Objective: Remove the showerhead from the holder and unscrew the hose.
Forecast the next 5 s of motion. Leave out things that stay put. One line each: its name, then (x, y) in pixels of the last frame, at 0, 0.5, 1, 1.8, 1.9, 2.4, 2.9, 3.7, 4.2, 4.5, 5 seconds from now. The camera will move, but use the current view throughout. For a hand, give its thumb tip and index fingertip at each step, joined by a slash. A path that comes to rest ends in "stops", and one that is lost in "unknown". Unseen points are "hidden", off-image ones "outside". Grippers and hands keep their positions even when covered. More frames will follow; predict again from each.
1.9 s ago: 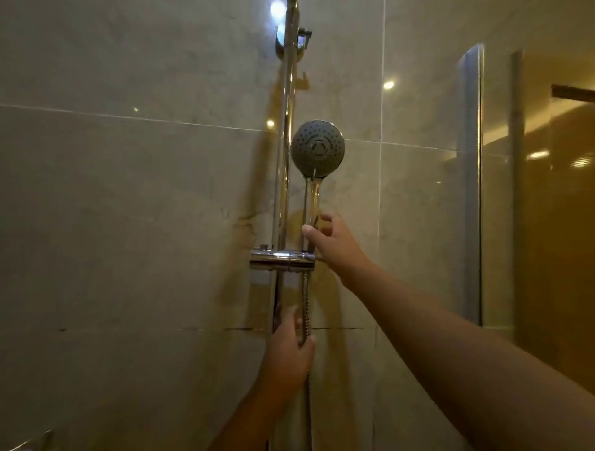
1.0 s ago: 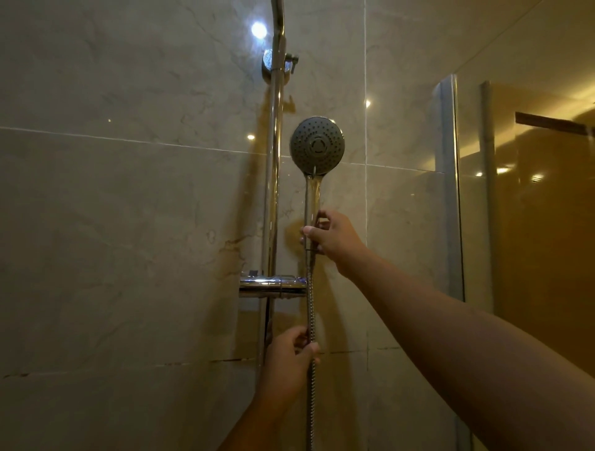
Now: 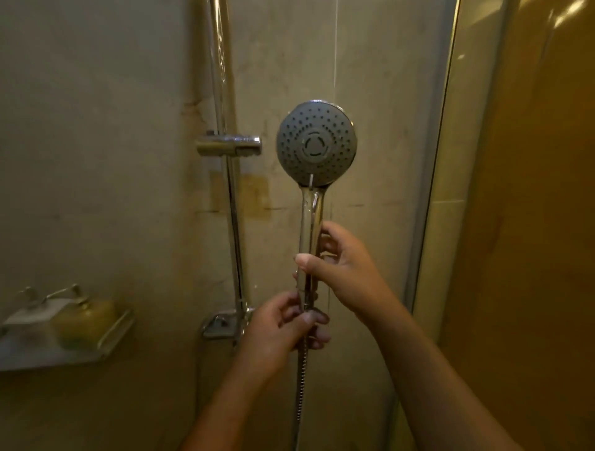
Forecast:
chrome handheld showerhead: (313, 186) (310, 305) (323, 310) (301, 299) (295, 297) (302, 298) (293, 299) (313, 290) (309, 300) (304, 296) (284, 284)
flexible metal shower hose: (301, 386) outside outside outside outside outside outside outside outside outside outside
left hand: (311, 314)/(314, 296) (340, 427)/(337, 439) (329, 436)/outside (289, 429)/outside (291, 424)/outside (302, 416)/(306, 434) (295, 429)/outside (301, 419)/outside (308, 410)/(315, 439) (306, 411)/(312, 439) (293, 391)/(298, 414)
right hand: (296, 257)/(302, 241) (305, 363)/(304, 349) (325, 326)/(303, 355) (302, 314)/(264, 346) (295, 317)/(260, 337) (282, 347)/(292, 344) (299, 340)/(273, 333) (315, 295)/(289, 323) (300, 315)/(295, 321) (311, 309)/(285, 318) (279, 307)/(279, 303)

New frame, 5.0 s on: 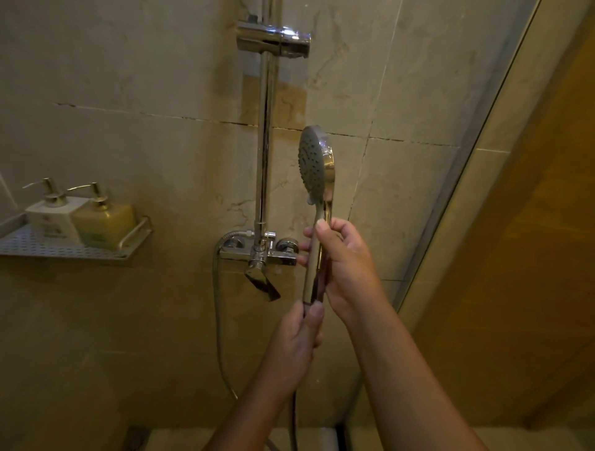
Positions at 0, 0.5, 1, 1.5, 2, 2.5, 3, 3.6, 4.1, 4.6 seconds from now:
chrome handheld showerhead: (323, 201) (338, 193) (337, 199) (315, 200) (321, 195) (321, 195) (323, 190) (332, 178) (351, 162) (339, 181)
flexible metal shower hose: (229, 387) (221, 366) (219, 377) (231, 369) (210, 377) (221, 369) (219, 371) (215, 354) (216, 351) (204, 356)
left hand: (322, 300)/(321, 321) (321, 301)/(322, 319) (321, 293)/(327, 305) (315, 292)/(316, 310) (312, 294)/(311, 315) (311, 294)/(310, 313) (314, 293)/(313, 307) (311, 270)/(309, 294) (311, 283)/(313, 303) (309, 276)/(308, 290)
right hand: (317, 222)/(314, 221) (337, 213)/(314, 215) (329, 210)/(322, 217) (309, 213)/(306, 220) (324, 208)/(304, 213) (319, 213)/(306, 209) (313, 209)/(311, 206) (316, 199)/(301, 209) (337, 180)/(319, 192) (319, 200)/(307, 208)

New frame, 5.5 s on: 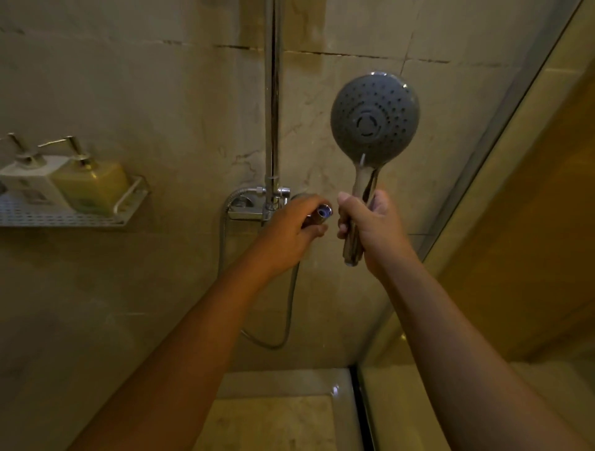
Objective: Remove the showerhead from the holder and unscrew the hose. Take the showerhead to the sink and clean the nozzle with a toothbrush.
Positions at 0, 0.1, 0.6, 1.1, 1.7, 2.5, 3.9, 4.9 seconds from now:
chrome handheld showerhead: (368, 164) (367, 168) (388, 151) (394, 79) outside outside outside outside
flexible metal shower hose: (268, 346) (272, 337) (311, 320) (332, 210) (366, 93) (376, 46) (332, 49) (336, 62)
left hand: (329, 226)/(333, 204) (329, 223)/(335, 202) (359, 180)/(368, 144) (351, 167)/(347, 129) (357, 107)/(362, 106) (352, 109)/(353, 95) (311, 126)/(313, 127) (314, 125)/(316, 118)
right hand: (341, 193)/(349, 198) (336, 201)/(343, 198) (354, 181)/(354, 180) (356, 111)/(356, 127) outside outside outside outside

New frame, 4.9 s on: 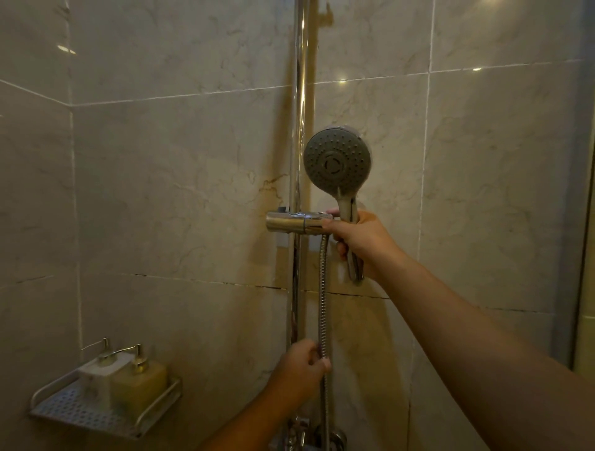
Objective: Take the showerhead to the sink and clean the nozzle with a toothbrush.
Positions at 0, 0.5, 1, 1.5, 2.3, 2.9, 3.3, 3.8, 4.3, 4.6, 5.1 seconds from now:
chrome handheld showerhead: (344, 193) (355, 250) (312, 364) outside hidden hidden hidden hidden hidden hidden hidden
flexible metal shower hose: (324, 330) outside outside outside hidden hidden hidden hidden hidden hidden hidden
left hand: (328, 359)/(330, 351) (332, 340)/(331, 305) outside/(310, 428) outside unknown
right hand: (323, 219)/(324, 214) (319, 267)/(326, 275) (301, 396)/(296, 383) outside unknown

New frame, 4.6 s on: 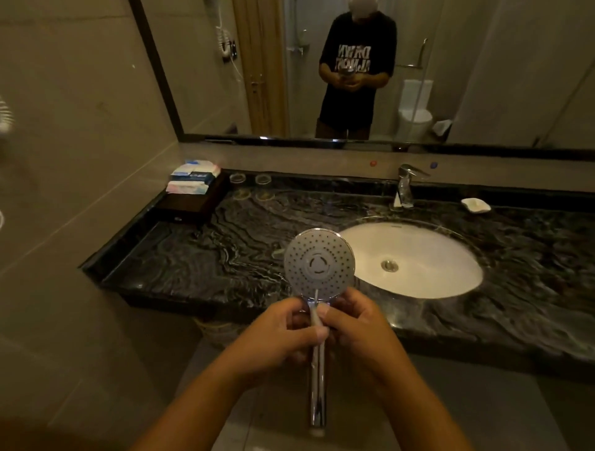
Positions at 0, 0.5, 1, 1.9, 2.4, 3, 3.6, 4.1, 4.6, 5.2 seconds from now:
chrome handheld showerhead: (317, 299) (282, 231) (254, 230) (283, 225) (289, 220) (289, 220) (293, 217) (299, 204) (300, 210) (298, 215)
toothbrush: hidden hidden (294, 247) (319, 228) (301, 215) (313, 203) (306, 207) (306, 205) (322, 200) (326, 203)
left hand: (326, 327)/(332, 307) (284, 238)/(288, 235) (257, 236)/(258, 235) (284, 226)/(288, 233) (289, 224)/(293, 225) (289, 221)/(293, 228) (293, 218)/(296, 227) (299, 206)/(300, 216) (300, 212)/(302, 220) (299, 216)/(302, 224)
right hand: (321, 307)/(317, 290) (288, 230)/(286, 228) (289, 242)/(299, 244) (320, 231)/(314, 234) (303, 215)/(300, 222) (316, 203)/(310, 209) (309, 206)/(304, 214) (309, 205)/(304, 213) (324, 202)/(318, 210) (327, 205)/(322, 212)

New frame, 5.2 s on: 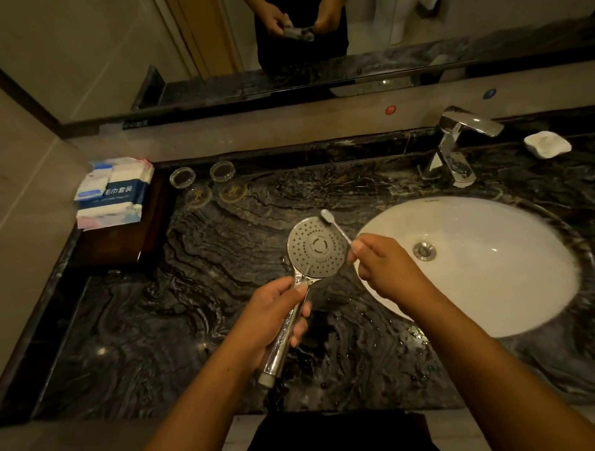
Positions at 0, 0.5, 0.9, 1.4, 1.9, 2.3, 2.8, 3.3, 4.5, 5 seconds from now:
toothbrush: (350, 242) (344, 250) (334, 267) (343, 255) (343, 251) (335, 266) (345, 266) (350, 263) (358, 283) (351, 285)
left hand: (307, 286)/(315, 291) (304, 284)/(311, 289) (305, 285)/(313, 289) (308, 282)/(312, 292) (308, 289)/(313, 298) (312, 288)/(315, 299) (309, 280)/(312, 285) (309, 280)/(312, 284) (302, 274)/(305, 277) (306, 283)/(310, 288)
right hand: (352, 245)/(346, 264) (347, 250)/(343, 270) (342, 264)/(341, 287) (347, 254)/(345, 273) (346, 248)/(343, 269) (341, 263)/(339, 284) (351, 263)/(348, 284) (355, 262)/(354, 282) (363, 278)/(363, 300) (357, 280)/(356, 304)

